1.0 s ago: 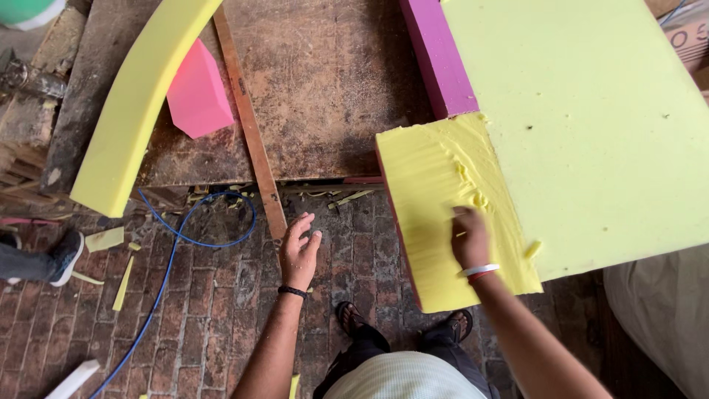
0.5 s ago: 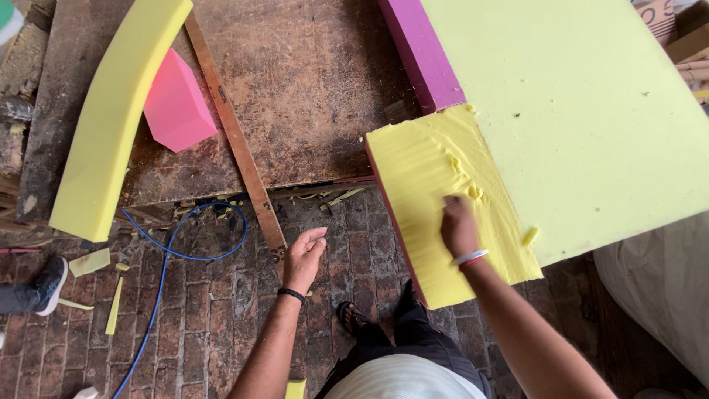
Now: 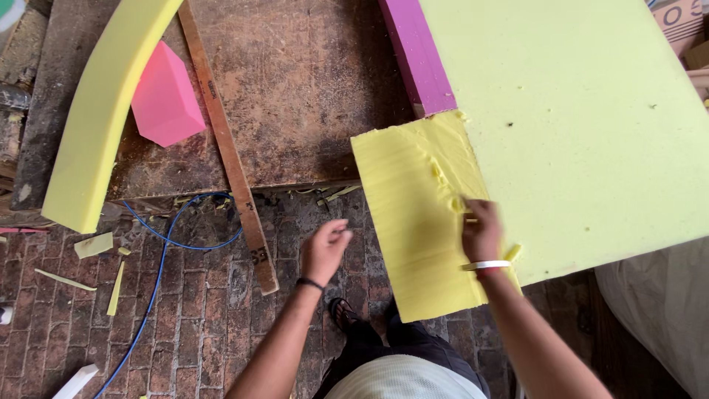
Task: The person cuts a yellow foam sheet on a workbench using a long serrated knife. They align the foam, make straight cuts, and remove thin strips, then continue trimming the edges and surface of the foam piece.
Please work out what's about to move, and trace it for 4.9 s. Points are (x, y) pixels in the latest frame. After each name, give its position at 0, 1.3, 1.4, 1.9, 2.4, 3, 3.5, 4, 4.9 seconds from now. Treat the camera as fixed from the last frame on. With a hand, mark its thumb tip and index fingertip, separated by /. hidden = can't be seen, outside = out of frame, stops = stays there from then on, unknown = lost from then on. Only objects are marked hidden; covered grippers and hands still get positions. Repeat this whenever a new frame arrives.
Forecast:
yellow foam block with pink and purple sections: (532, 139) (532, 139) (532, 139) (532, 139) (532, 139) (532, 139) (532, 139) (523, 122) (478, 108)
long serrated metal blade: hidden (418, 177) (385, 157) (300, 120) stops
left hand: (348, 235)/(345, 224) (311, 167)/(309, 156) (315, 200)/(305, 189) (271, 210)/(298, 190) (297, 198)/(331, 187) (317, 197)/(334, 193) (392, 216)/(400, 203) (343, 295)/(345, 295) (208, 259)/(213, 234)
right hand: (462, 220)/(459, 200) (428, 219)/(427, 201) (397, 199)/(397, 179) (309, 221)/(305, 206) (332, 209)/(311, 171) (354, 228)/(336, 187) (499, 266)/(500, 240) (611, 239)/(621, 213) (596, 221)/(617, 229)

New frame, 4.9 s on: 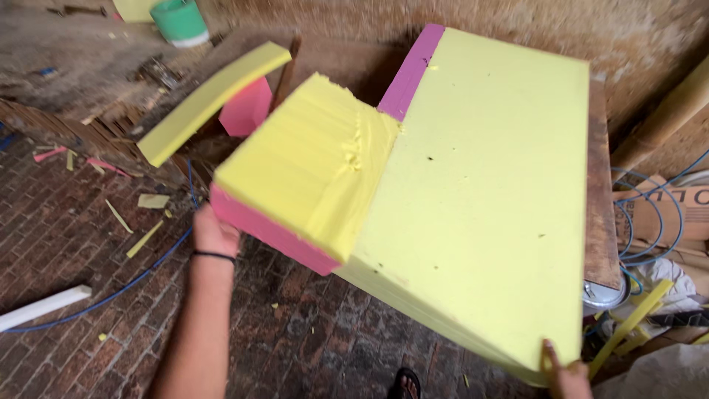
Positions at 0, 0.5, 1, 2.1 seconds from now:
yellow foam block with pink and purple sections: (454, 183) (397, 124) (614, 267) (545, 338)
left hand: (213, 197)/(225, 185) outside (458, 306)/(483, 259) (409, 306)/(397, 282)
right hand: (540, 324)/(566, 348) (426, 260)/(442, 241) unknown

